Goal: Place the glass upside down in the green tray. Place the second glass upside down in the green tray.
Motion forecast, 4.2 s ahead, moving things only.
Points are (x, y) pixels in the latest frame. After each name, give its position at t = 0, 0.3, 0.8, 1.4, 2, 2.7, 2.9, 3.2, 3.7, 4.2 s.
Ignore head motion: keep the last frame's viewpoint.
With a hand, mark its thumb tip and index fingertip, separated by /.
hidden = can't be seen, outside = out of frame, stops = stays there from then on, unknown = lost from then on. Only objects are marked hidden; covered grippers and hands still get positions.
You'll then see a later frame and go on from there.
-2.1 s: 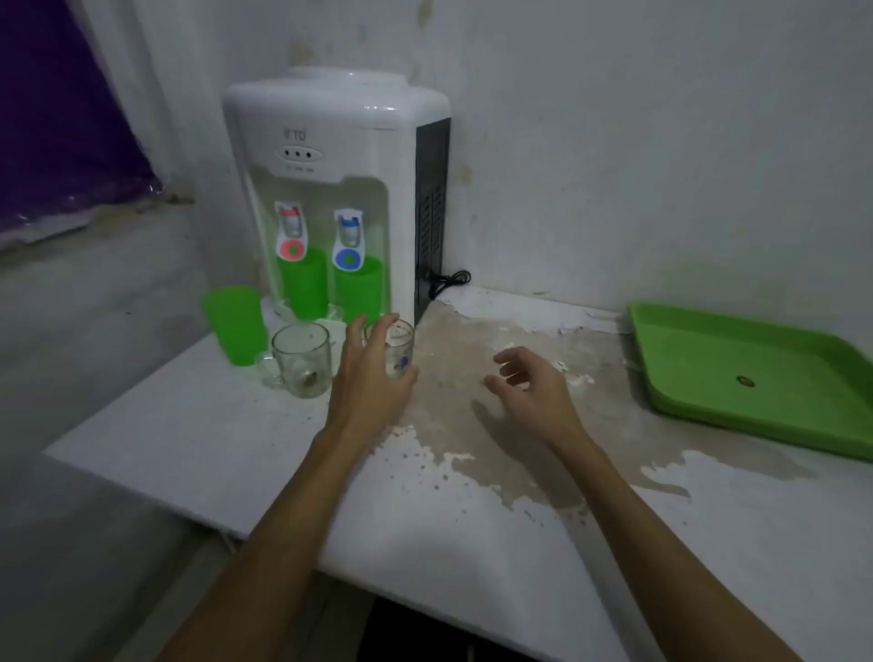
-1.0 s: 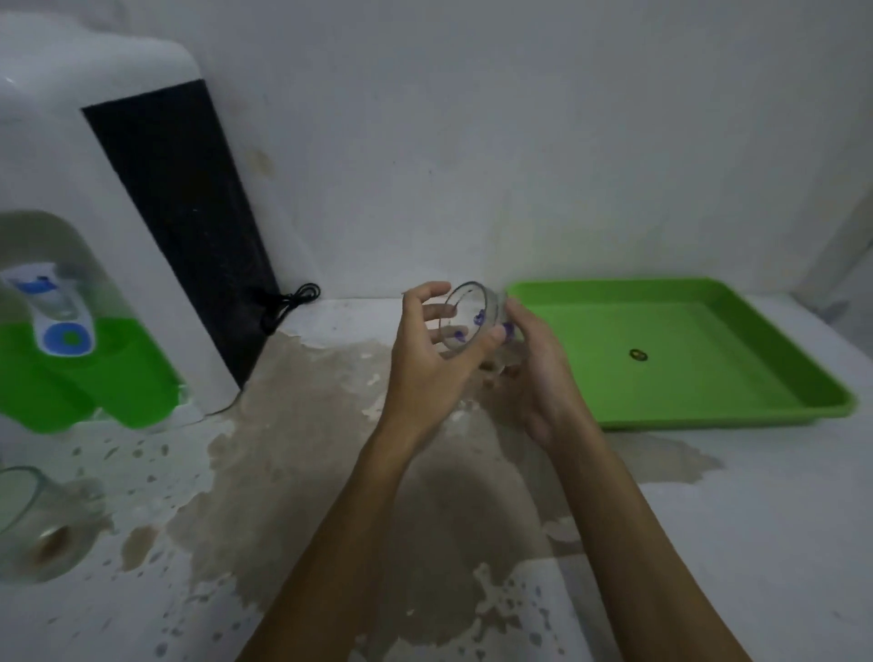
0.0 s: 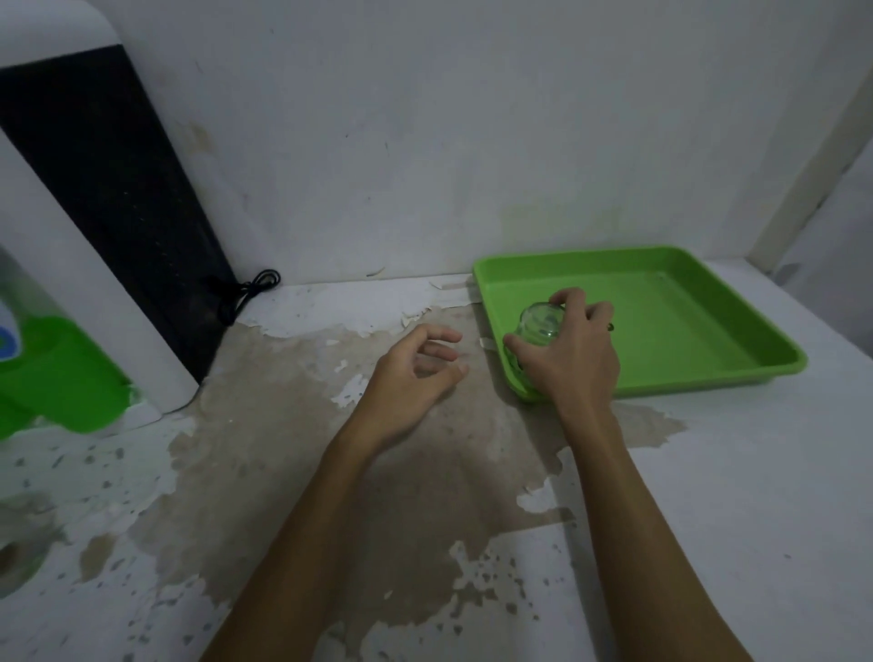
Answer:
clear glass mug with brown sticker: (19, 546) (19, 546) (19, 546) outside (200, 419) (580, 263) (661, 272) (659, 307) (663, 332) (739, 330)
left hand: (465, 361)/(462, 340) (431, 349)/(432, 335) (269, 362)/(270, 355) (31, 503)/outside (211, 401)/(182, 368) (534, 234)/(531, 239) (568, 287)/(564, 280) (579, 330)/(569, 302) stops
right hand: (509, 334)/(559, 303) (511, 321)/(547, 298) (292, 364)/(305, 365) (153, 443)/(163, 446) (226, 378)/(236, 389) (581, 233)/(586, 237) (643, 246)/(684, 243) (621, 295)/(676, 268) (637, 329)/(686, 288) (731, 351)/(754, 303)

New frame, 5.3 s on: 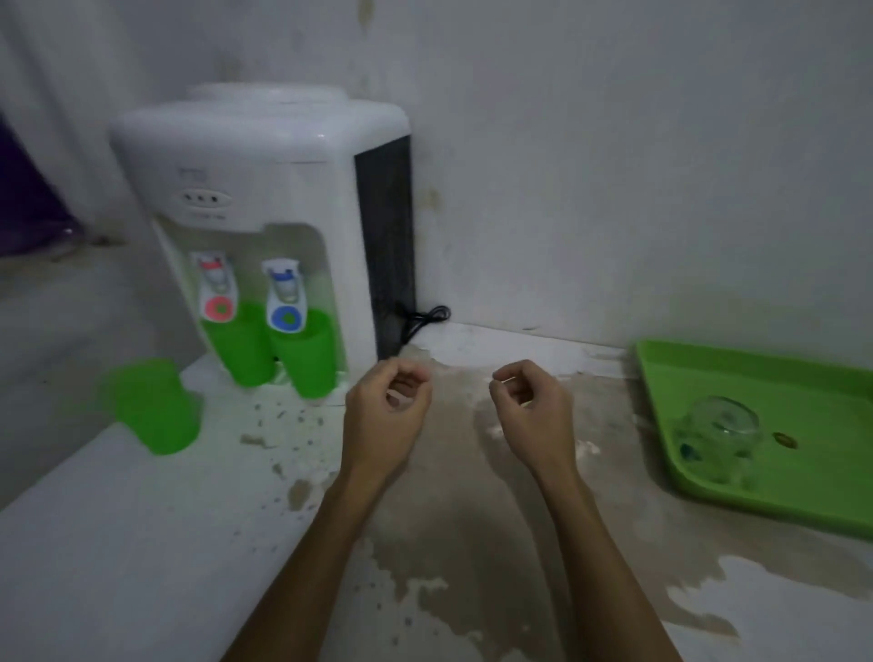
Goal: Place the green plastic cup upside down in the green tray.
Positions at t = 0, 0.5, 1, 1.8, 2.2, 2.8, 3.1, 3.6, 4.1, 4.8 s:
green plastic cup: (307, 355) (365, 341) (379, 365) (707, 352) outside outside outside outside outside outside
left hand: (425, 385)/(429, 380) (398, 360)/(329, 330) (416, 381)/(359, 361) (729, 406)/(682, 348) (778, 434)/(776, 406) (758, 434)/(764, 416) (750, 431)/(754, 416) (749, 429)/(746, 419) (752, 431)/(746, 421) (654, 423)/(664, 422)
right hand: (499, 386)/(495, 385) (504, 393)/(495, 391) (509, 395)/(502, 393) (743, 351)/(696, 350) outside outside outside outside outside (844, 381)/(845, 372)

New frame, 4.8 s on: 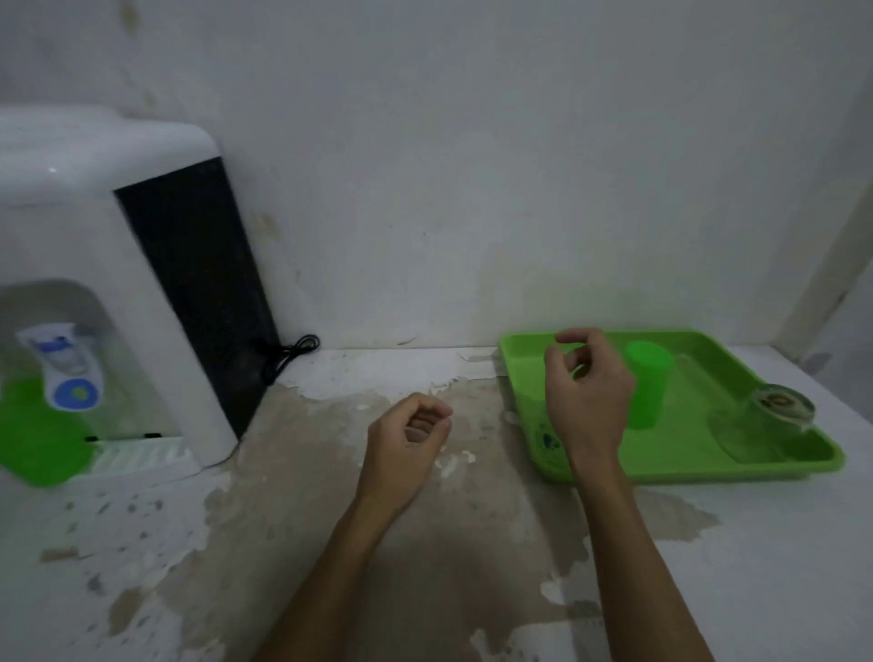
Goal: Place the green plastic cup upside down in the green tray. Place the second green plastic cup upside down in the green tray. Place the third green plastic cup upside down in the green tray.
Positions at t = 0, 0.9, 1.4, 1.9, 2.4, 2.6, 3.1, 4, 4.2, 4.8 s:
green plastic cup: (38, 434) (28, 432) (58, 444) (249, 415) (488, 341) (527, 327) (533, 342) stops
left hand: (443, 424)/(448, 421) (94, 462)/(9, 402) (36, 428)/(8, 446) (217, 418)/(181, 449) (446, 385)/(424, 374) (454, 412)/(449, 406) (455, 415)/(448, 403) (443, 418)/(448, 414) (422, 446)/(429, 444) (29, 535)/(18, 525)
right hand: (556, 349)/(555, 342) (235, 455)/(223, 458) (236, 450)/(222, 457) (280, 425)/(272, 438) (505, 333)/(519, 321) (527, 320)/(561, 291) (536, 338)/(545, 297) (507, 347)/(506, 332) (461, 367)/(456, 369) (188, 493)/(178, 504)

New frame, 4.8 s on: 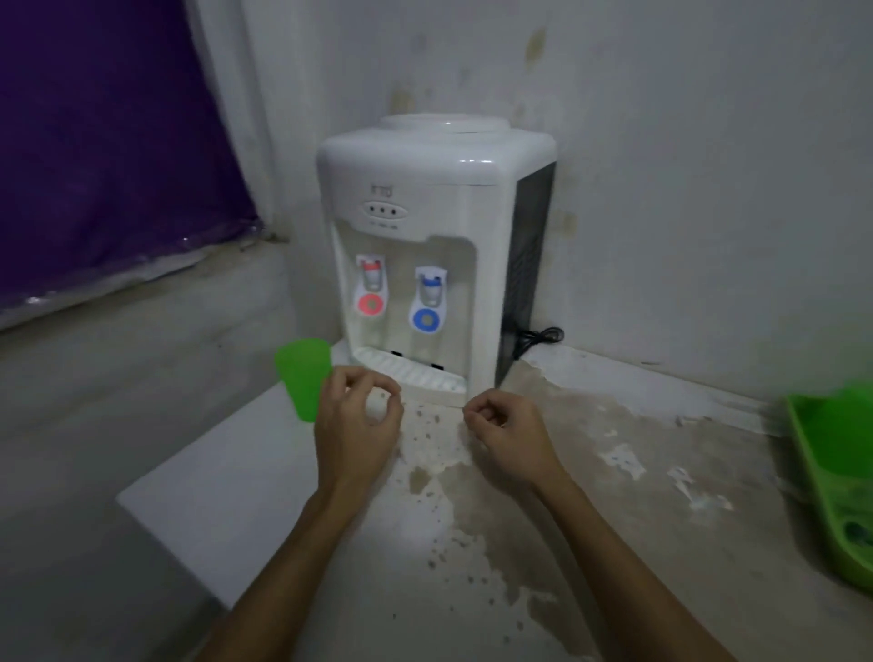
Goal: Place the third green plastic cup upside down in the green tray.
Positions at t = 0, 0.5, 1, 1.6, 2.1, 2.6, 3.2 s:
green plastic cup: (306, 378) (307, 377) (418, 393) (771, 402) outside outside outside
left hand: (389, 402)/(390, 393) (336, 379)/(269, 343) (443, 406)/(403, 355) (838, 447)/(799, 372) outside outside outside
right hand: (472, 419)/(466, 423) (419, 440)/(408, 442) (483, 428)/(477, 427) (872, 430)/(805, 409) outside outside outside

